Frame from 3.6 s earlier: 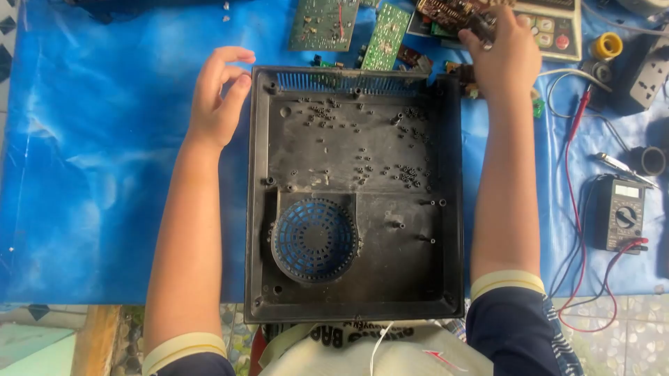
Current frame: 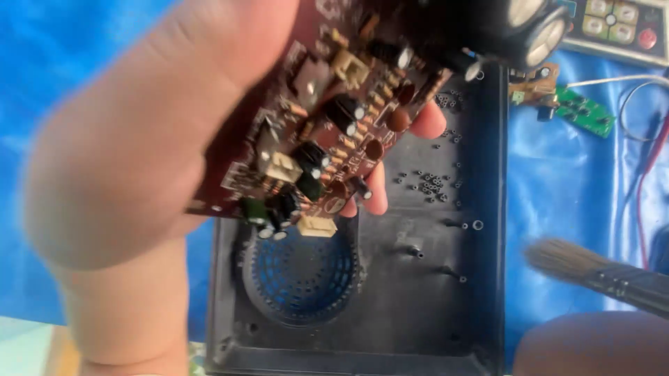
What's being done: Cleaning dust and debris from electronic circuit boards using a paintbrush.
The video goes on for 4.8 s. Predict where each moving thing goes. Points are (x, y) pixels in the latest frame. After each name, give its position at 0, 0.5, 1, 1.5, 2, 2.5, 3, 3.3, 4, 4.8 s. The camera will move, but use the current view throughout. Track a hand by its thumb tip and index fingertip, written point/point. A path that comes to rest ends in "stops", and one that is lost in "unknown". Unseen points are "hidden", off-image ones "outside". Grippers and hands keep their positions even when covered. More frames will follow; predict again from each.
brown circuit board with large capacitors: (350, 89) (435, 93) (478, 169) (444, 159) (411, 150) (409, 145) (418, 148) (396, 139) (424, 179) (408, 213)
left hand: (277, 56)/(381, 10) (403, 16)/outside (391, 122)/(538, 99) (326, 117)/outside (266, 126)/outside (294, 95)/(506, 148) (295, 108)/(514, 152) (291, 113)/(492, 127) (303, 198)/(430, 15) (299, 216)/(441, 57)

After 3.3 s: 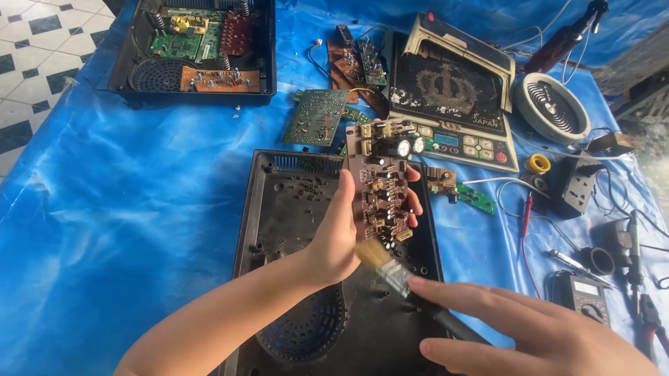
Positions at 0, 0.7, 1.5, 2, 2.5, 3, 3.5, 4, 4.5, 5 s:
brown circuit board with large capacitors: (380, 183) (392, 194) (388, 205) (390, 209) (376, 197) (383, 197) (377, 191) stops
paintbrush with dark handle: (426, 303) (432, 296) (457, 269) (476, 266) (438, 270) (467, 261) (442, 284) (429, 303) (444, 292) (437, 301)
left hand: (345, 171)/(415, 181) (354, 194)/(389, 144) (353, 200)/(394, 156) (350, 190)/(396, 152) (340, 177)/(396, 149) (347, 174)/(393, 139) (340, 170)/(386, 131) (344, 173)/(384, 130) (340, 169)/(386, 129) (338, 170)/(383, 130)
right hand: outside/(417, 343) (468, 362)/(429, 320) (469, 321)/(448, 276) (482, 324)/(457, 280) (462, 329)/(429, 283) (480, 329)/(450, 276) (462, 350)/(427, 296) outside/(408, 318) (456, 360)/(421, 309) outside/(411, 325)

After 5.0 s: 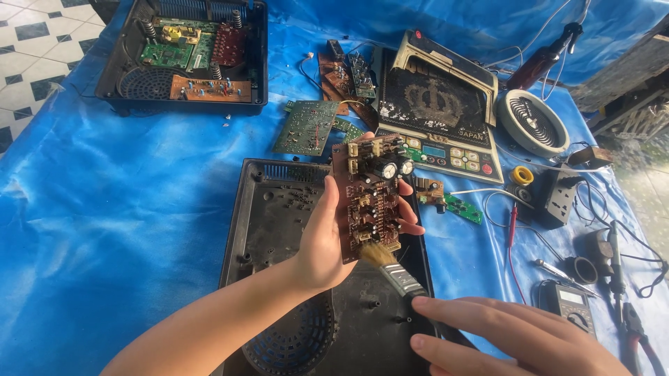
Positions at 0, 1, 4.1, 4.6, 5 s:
brown circuit board with large capacitors: (369, 198) (370, 202) (377, 209) stops
left hand: (330, 177)/(374, 139) (332, 181)/(404, 185) (337, 185)/(391, 150) (335, 186)/(382, 145) (339, 184)/(390, 149)
right hand: outside/(404, 334) outside/(409, 319) unknown

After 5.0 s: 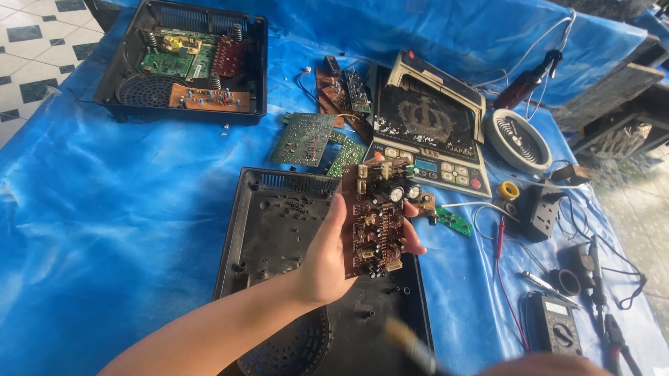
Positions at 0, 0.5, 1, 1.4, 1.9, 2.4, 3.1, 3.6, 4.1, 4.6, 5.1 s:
brown circuit board with large capacitors: (376, 217) (377, 217) (377, 222) (384, 225) (384, 221) (388, 218) (360, 198) (365, 205) (378, 218) (377, 216) (383, 216)
paintbrush with dark handle: hidden (430, 314) (453, 283) (429, 284) (436, 279) (428, 285) (412, 293) (441, 287) (441, 284) (423, 295) (412, 324)
left hand: (340, 193)/(388, 161) (342, 193)/(391, 163) (346, 200)/(390, 167) (349, 209)/(393, 175) (351, 209)/(388, 171) (361, 215)/(390, 166) (339, 196)/(343, 145) (333, 191)/(357, 142) (345, 203)/(376, 156) (344, 202)/(376, 158) (352, 198)/(377, 157)

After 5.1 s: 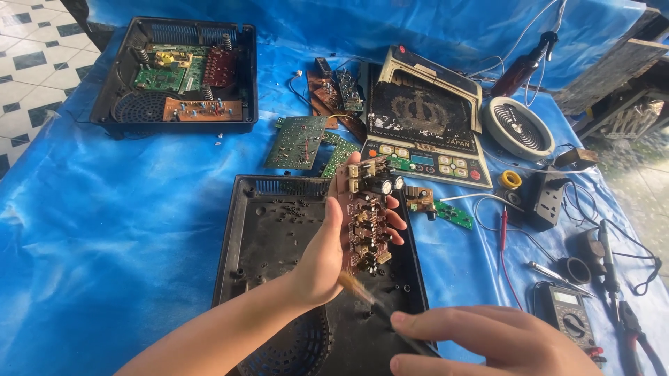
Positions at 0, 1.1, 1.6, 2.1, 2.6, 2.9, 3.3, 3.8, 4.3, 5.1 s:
brown circuit board with large capacitors: (367, 214) (362, 218) (356, 212) (354, 214) (354, 213) (360, 213) (357, 211) (349, 208) (385, 229) (388, 233)
paintbrush with dark handle: (397, 322) (422, 260) (420, 311) (420, 286) (415, 279) (413, 291) (404, 283) (411, 263) (417, 314) (420, 346)
left hand: (332, 198)/(359, 155) (326, 193)/(361, 156) (320, 189)/(352, 151) (319, 195)/(357, 156) (316, 191)/(353, 150) (324, 194)/(359, 155) (322, 195)/(373, 185) (313, 190)/(376, 193) (356, 203)/(400, 190) (360, 206)/(408, 191)
right hand: outside/(389, 355) (457, 321)/(416, 317) outside/(412, 332) (451, 305)/(429, 306) (448, 301)/(429, 306) (442, 338)/(434, 336) (423, 316)/(405, 291) (438, 322)/(408, 304) outside/(412, 316) outside/(417, 356)

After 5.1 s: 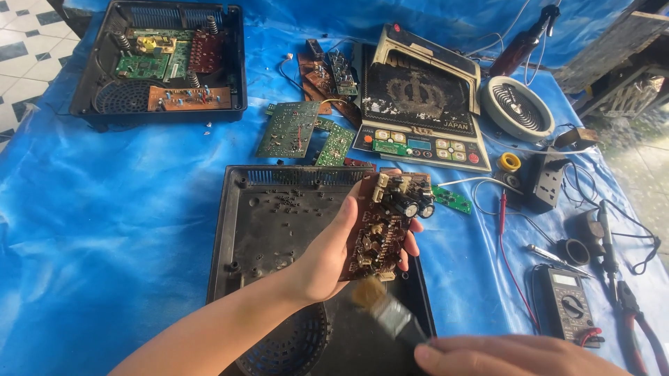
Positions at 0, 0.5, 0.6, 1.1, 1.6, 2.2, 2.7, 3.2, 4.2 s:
brown circuit board with large capacitors: (384, 226) (373, 218) (375, 221) (372, 222) (374, 221) (365, 220) (368, 219) (369, 224) (373, 226)
paintbrush with dark handle: (418, 339) (416, 317) (418, 305) (441, 287) (437, 269) (445, 257) (427, 305) (440, 268) (444, 273)
left hand: (353, 199)/(404, 181) (341, 203)/(371, 161) (344, 204)/(374, 164) (335, 198)/(376, 162) (336, 200)/(377, 166) (327, 198)/(369, 161) (329, 198)/(374, 160) (329, 197)/(378, 164) (340, 198)/(402, 193)
right hand: outside/(416, 350) outside/(424, 334) outside/(425, 320) (470, 348)/(454, 337) (452, 350)/(430, 310) (483, 300)/(463, 297) (449, 353)/(451, 346) (477, 325)/(450, 314) (467, 337)/(449, 331)

